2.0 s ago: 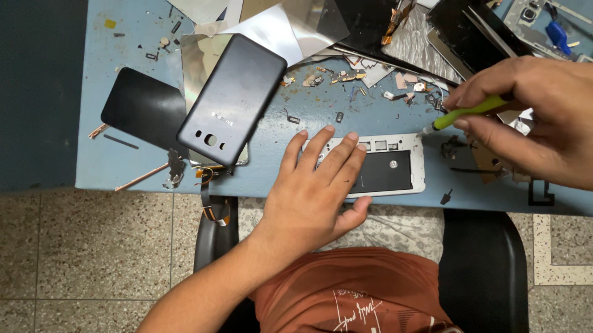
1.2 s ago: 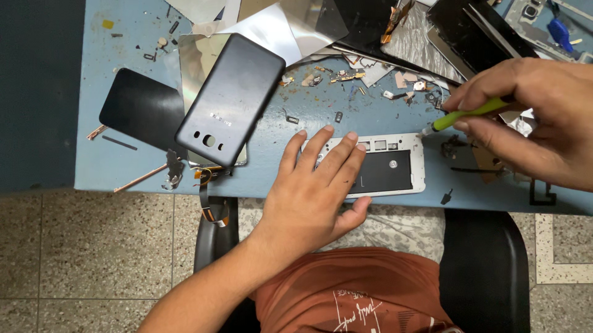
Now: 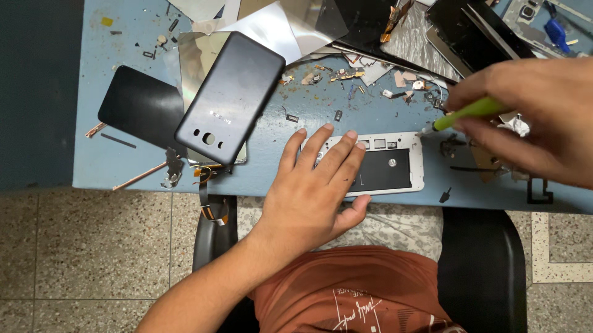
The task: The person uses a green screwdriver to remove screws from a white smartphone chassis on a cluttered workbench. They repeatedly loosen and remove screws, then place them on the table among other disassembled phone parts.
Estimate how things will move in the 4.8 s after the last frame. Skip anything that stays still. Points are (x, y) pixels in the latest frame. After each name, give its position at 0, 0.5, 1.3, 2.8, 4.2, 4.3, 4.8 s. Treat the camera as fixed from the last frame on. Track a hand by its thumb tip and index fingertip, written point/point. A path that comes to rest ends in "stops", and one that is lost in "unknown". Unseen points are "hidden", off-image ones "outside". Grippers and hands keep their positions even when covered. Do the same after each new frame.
green screwdriver: (468, 112) (494, 102) (409, 128) (378, 130) (385, 126) (382, 129) (405, 119)
right hand: (466, 128)/(452, 107) (480, 108)/(467, 70) (420, 145)/(410, 119) (377, 152)/(366, 124) (380, 150)/(370, 120) (383, 150)/(372, 121) (396, 156)/(384, 137)

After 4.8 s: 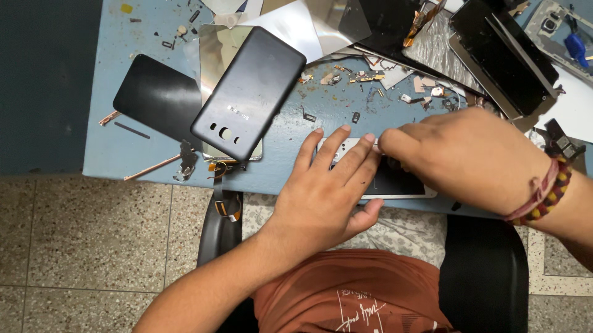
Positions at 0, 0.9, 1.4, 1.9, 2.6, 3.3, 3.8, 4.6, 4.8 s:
green screwdriver: (419, 125) (480, 103) (475, 105) (459, 113) (449, 124) (445, 123) (438, 114) (409, 133) (431, 125)
right hand: (406, 162)/(396, 142) (454, 120)/(445, 111) (474, 111)/(475, 82) (453, 120)/(457, 97) (445, 137)/(442, 111) (427, 149)/(436, 120) (434, 131)/(436, 98) (421, 136)/(429, 106) (434, 144)/(429, 119)

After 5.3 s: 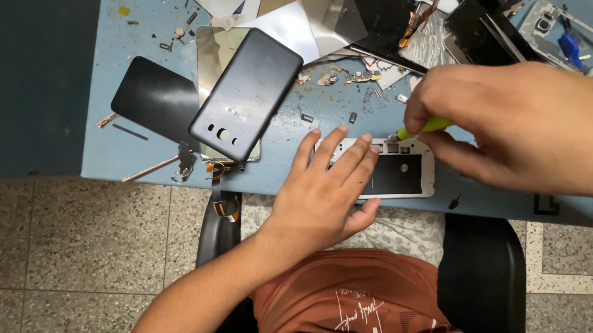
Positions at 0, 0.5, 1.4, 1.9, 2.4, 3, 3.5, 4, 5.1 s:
green screwdriver: (430, 126) (434, 116) (437, 115) (443, 109) (431, 115) (436, 112) (428, 121) (430, 118) (428, 123)
right hand: (428, 148)/(419, 122) (427, 139)/(428, 110) (441, 135)/(452, 106) (435, 132)/(451, 96) (428, 136)/(442, 100) (427, 136)/(447, 106) (429, 143)/(434, 108) (436, 139)/(450, 107) (430, 141)/(439, 117)

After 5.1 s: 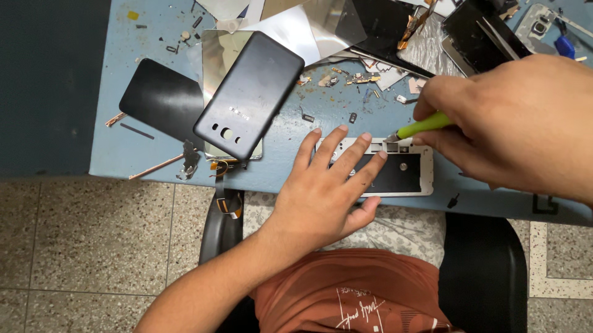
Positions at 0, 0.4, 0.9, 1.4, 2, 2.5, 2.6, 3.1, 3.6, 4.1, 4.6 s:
green screwdriver: (427, 124) (426, 130) (491, 123) (482, 177) (448, 187) (452, 186) (452, 186) (454, 185) (451, 184) (454, 185) (492, 146)
dark Samsung back cover: (249, 96) (249, 96) (249, 96) (249, 96) (255, 90) (223, 70) (221, 68) (216, 32) (213, 35) (201, 49) (201, 49)
silver display panel with flex cable: (221, 61) (221, 61) (221, 61) (221, 61) (223, 52) (187, 38) (185, 35) (172, 12) (167, 10) (172, 19) (172, 19)
white backlight sheet: (293, 31) (293, 31) (293, 31) (293, 31) (293, 31) (271, 44) (271, 45) (261, 51) stops
translucent plastic film: (334, 25) (334, 25) (334, 25) (334, 25) (334, 25) (318, 27) (316, 28) (304, 28) (301, 28) stops
left hand: (373, 201)/(380, 155) (373, 201)/(380, 156) (375, 201)/(383, 156) (374, 204)/(379, 156) (277, 124)/(232, 73) (248, 101)/(196, 54) (256, 106)/(196, 56) (237, 83)/(190, 21) (231, 82)/(191, 25) (303, 143)/(289, 88) (348, 214)/(347, 163)
right hand: (429, 141)/(438, 118) (426, 154)/(427, 129) (472, 144)/(467, 128) (464, 192)/(462, 178) (426, 204)/(435, 182) (424, 200)/(434, 181) (425, 200)/(434, 180) (428, 197)/(436, 180) (427, 197)/(440, 181) (432, 199)/(442, 179) (462, 152)/(468, 133)

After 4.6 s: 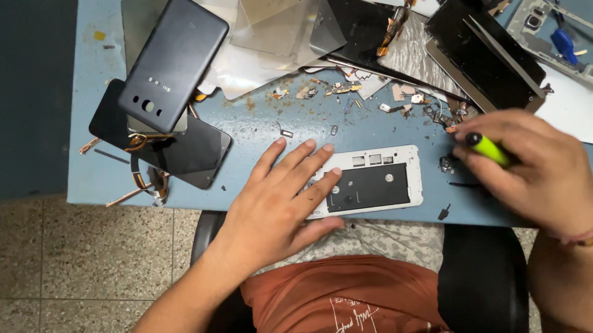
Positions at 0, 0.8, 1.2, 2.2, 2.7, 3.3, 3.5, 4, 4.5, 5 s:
green screwdriver: (487, 148) (449, 94) (498, 78) (441, 108) (447, 130) (445, 145) (447, 149) (455, 152) (515, 131) (509, 132)
right hand: (457, 154)/(462, 135) (428, 110)/(438, 85) (461, 97)/(472, 82) (429, 123)/(444, 108) (428, 149)/(437, 127) (434, 161)/(422, 140) (439, 166)/(423, 144) (442, 168)/(435, 147) (532, 119)/(513, 112) (515, 129)/(503, 117)

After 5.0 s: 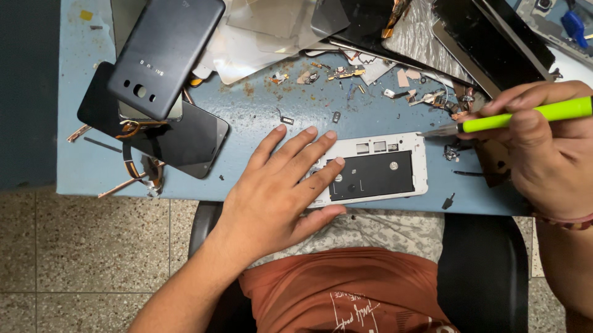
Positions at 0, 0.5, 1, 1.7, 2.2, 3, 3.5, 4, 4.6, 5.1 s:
green screwdriver: (514, 119) (509, 143) (456, 177) (452, 187) (458, 194) (515, 123) (514, 123) (511, 127) (498, 106) (490, 104)
left hand: (340, 212)/(339, 162) (345, 221)/(343, 170) (354, 213)/(355, 186) (350, 213)/(353, 197) (350, 209)/(349, 184) (356, 214)/(346, 172) stops
right hand: (521, 116)/(508, 104) (518, 142)/(520, 125) (458, 186)/(460, 166) (451, 194)/(454, 172) (454, 202)/(463, 178) (496, 128)/(528, 90) (488, 130)/(518, 93) (483, 139)/(507, 96) (481, 118)/(486, 104) (474, 116)/(484, 106)

